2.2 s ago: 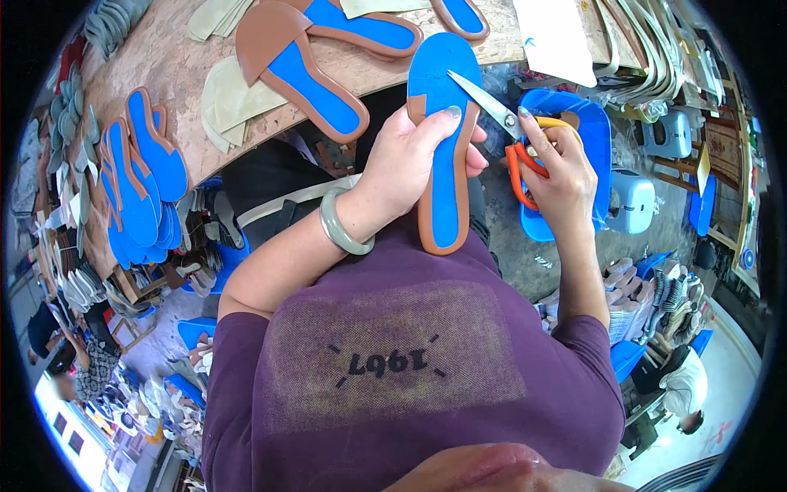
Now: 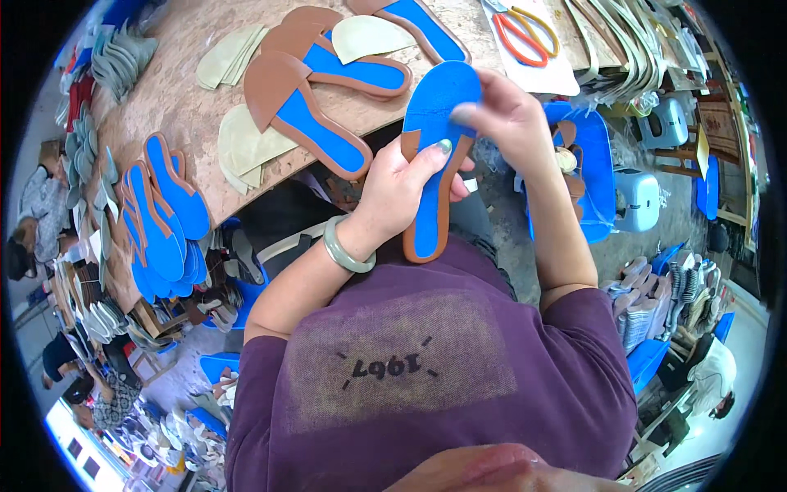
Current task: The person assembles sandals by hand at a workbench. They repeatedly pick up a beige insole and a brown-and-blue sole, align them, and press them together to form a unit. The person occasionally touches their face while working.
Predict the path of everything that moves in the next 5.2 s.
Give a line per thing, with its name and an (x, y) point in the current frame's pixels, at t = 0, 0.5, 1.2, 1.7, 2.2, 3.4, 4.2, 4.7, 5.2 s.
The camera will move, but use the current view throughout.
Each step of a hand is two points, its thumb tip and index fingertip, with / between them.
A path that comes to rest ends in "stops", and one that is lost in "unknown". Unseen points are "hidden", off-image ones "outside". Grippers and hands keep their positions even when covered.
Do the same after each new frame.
blue sole with brown trim: (437, 162) (426, 163) (474, 38) (468, 35) (468, 28) (369, 85) (364, 84) (362, 87) (357, 90)
beige and brown toe cap: (370, 37) (370, 37) (370, 37) (379, 35) (377, 66) (294, 69) (295, 77) (293, 77) (300, 55)
left hand: (442, 143)/(458, 143) (434, 143)/(450, 141) (353, 43)/(330, 35) (354, 42)/(341, 30) (375, 77)/(356, 26) (260, 62)/(311, 20) (258, 64)/(313, 22) (254, 67)/(309, 24) (254, 70)/(308, 25)
right hand: (461, 101)/(455, 73) (512, 52)/(499, 44) (467, 75)/(444, 49) (476, 60)/(444, 52) (463, 73)/(416, 50) (391, 144)/(420, 73) (385, 140)/(413, 70) stops

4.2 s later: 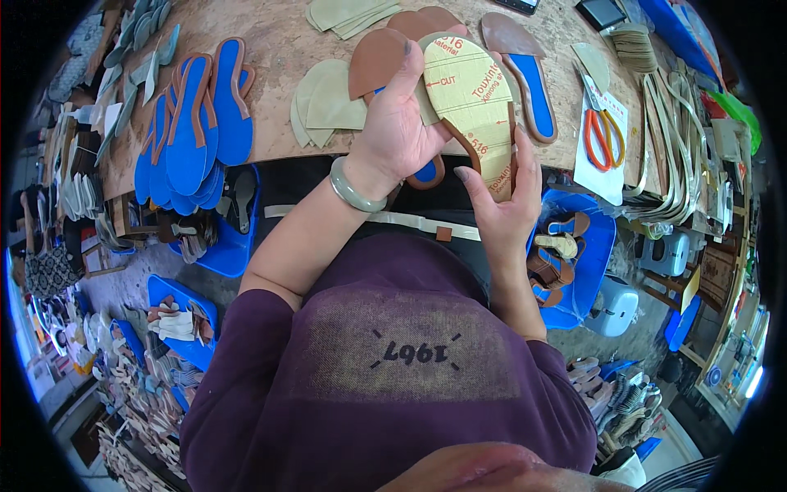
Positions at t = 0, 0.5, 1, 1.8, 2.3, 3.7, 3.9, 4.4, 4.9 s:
blue sole with brown trim: (480, 117) (477, 118) (474, 119) (491, 112) (488, 119) (400, 102) (377, 101) (423, 80) (453, 42)
beige and brown toe cap: (427, 74) (425, 73) (443, 59) (471, 53) (468, 63) (378, 45) (357, 59) (377, 32) (431, 5)
blue sole with brown toe cap: (375, 84) (375, 84) (375, 84) (375, 84) (375, 84) (375, 84) (390, 85) (423, 90) hidden
left hand: (406, 41)/(466, 36) (401, 42)/(461, 35) (399, 44)/(461, 36) (437, 57)/(465, 38) (443, 85)/(459, 83) (370, 448)/(410, 447) (291, 440)/(309, 449) (361, 133)/(360, 97) (358, 122)/(359, 92)
right hand: (463, 170)/(521, 128) (462, 170)/(519, 128) (460, 171)/(518, 128) (457, 171)/(515, 128) (474, 174)/(522, 134) (435, 121)/(453, 82) (404, 169)/(406, 114) (453, 147)/(450, 97) (435, 115)/(437, 76)

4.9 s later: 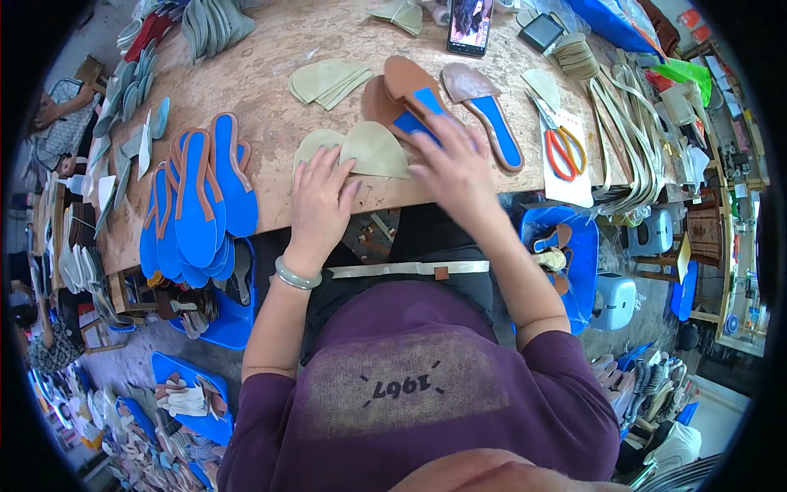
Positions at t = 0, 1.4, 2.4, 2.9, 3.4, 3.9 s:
blue sole with brown trim, marked 4: (195, 194) (195, 209) (363, 69) (509, 135) (426, 109) (414, 117)
beige and brown toe cap: (374, 150) (286, 213) (330, 179) (329, 168) (311, 185) (316, 166)
left hand: (351, 185)/(348, 157) (254, 206)/(274, 177) (292, 165)/(325, 143) (294, 156)/(315, 141) (280, 173)/(294, 159) (292, 155)/(288, 141)
right hand: (418, 168)/(414, 134) (203, 174)/(178, 178) (376, 85)/(375, 54) (488, 192)/(519, 149) (430, 141)/(451, 98) (427, 157)/(443, 108)

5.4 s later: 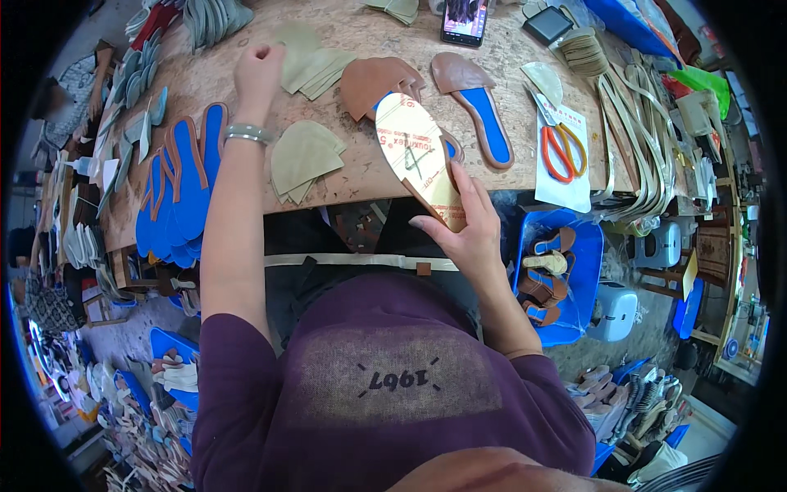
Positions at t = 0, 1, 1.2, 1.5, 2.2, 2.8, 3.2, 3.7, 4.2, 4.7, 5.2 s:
blue sole with brown trim, marked 4: (421, 162) (449, 135) (502, 120) (443, 143) (417, 159) (453, 155) (440, 154) (426, 150) (386, 132) (360, 169) (358, 166)
beige and brown toe cap: (298, 49) (367, 117) (313, 66) (307, 72) (307, 72) hidden hidden hidden hidden hidden hidden
beige and brown toe cap: hidden hidden hidden hidden hidden (312, 147) (311, 148) (300, 142) (332, 136) (325, 161) (324, 155)
left hand: (281, 52)/(274, 44) (316, 109)/(355, 88) (280, 70)/(296, 57) (272, 89)/(260, 80) (287, 157)/(277, 145) (269, 65)/(255, 59) (297, 152)/(280, 139) (284, 134)/(284, 127) (287, 116)/(337, 101) (298, 119)/(342, 103) (294, 119)/(340, 102)
right hand: (417, 221)/(456, 162) (436, 192)/(479, 143) (472, 176)/(520, 138) (433, 199)/(473, 149) (415, 215)/(452, 160) (438, 211)/(481, 160) (431, 211)/(475, 159) (419, 209)/(456, 154) (382, 200)/(418, 135) (367, 222)/(393, 165) (360, 219)/(389, 161)

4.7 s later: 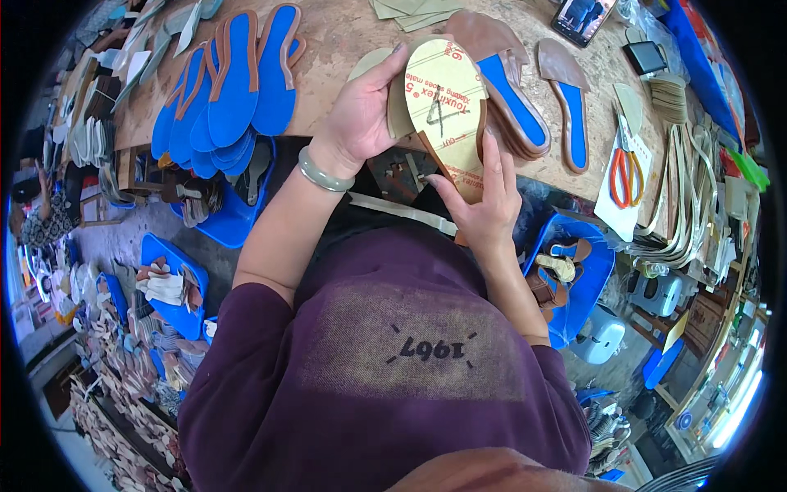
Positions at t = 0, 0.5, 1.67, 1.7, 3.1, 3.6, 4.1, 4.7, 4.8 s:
blue sole with brown trim, marked 4: (450, 121) (449, 116) (444, 118) (445, 118) (427, 120) (425, 117) (578, 105) (569, 101) (569, 101)
beige and brown toe cap: (401, 98) (402, 92) (398, 93) (397, 94) (380, 84) (377, 85) (569, 60) (559, 63) (559, 63)
beige and brown toe cap: hidden hidden hidden hidden hidden hidden (402, 75) (289, 459) (315, 449)
left hand: (397, 45)/(448, 46) (393, 44)/(445, 44) (391, 43)/(447, 45) (391, 43)/(447, 45) (397, 68)/(425, 64) (355, 65)/(420, 54) (468, 196)/(495, 190) (440, 432)/(479, 445) (425, 445)/(456, 447)
right hand: (435, 177)/(488, 130) (428, 173)/(485, 124) (430, 173)/(483, 123) (430, 173)/(483, 123) (431, 181)/(473, 132) (436, 186)/(463, 135) (591, 124)/(596, 111) (378, 61)/(361, 32) (299, 68)/(261, 52)

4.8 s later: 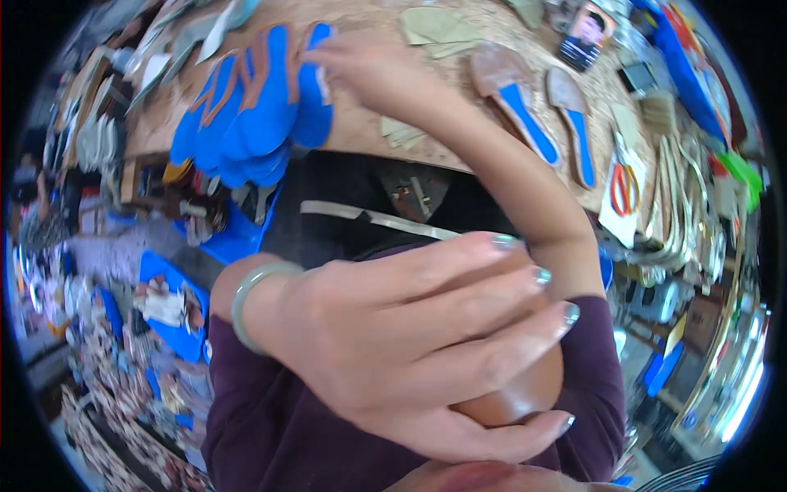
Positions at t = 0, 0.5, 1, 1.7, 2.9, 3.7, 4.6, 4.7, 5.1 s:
beige and brown toe cap: (514, 375) (395, 192) (381, 146) (315, 114) (426, 97) (479, 114) (479, 114) (479, 114) hidden
blue sole with brown trim: (271, 91) (266, 92) (261, 98) (276, 85) (479, 115) (487, 109) (542, 84) (542, 81) (514, 119)
beige and brown toe cap: hidden hidden hidden hidden hidden (430, 26) (450, 63) (450, 66) (445, 88)
left hand: (514, 412)/(557, 392) (369, 179)/(395, 161) (345, 121)/(390, 112) (289, 108)/(321, 85) (380, 77)/(412, 71) (414, 21)/(397, 18) (430, 40)/(443, 38) (429, 43)/(447, 43) (423, 63)/(460, 71)
right hand: (340, 83)/(307, 62) (284, 78)/(262, 76) (302, 77)/(281, 71) (322, 65)/(298, 53) (473, 167)/(497, 130) (475, 168)/(506, 134) (507, 158)/(541, 119) (511, 152)/(546, 114) (499, 174)/(532, 142)

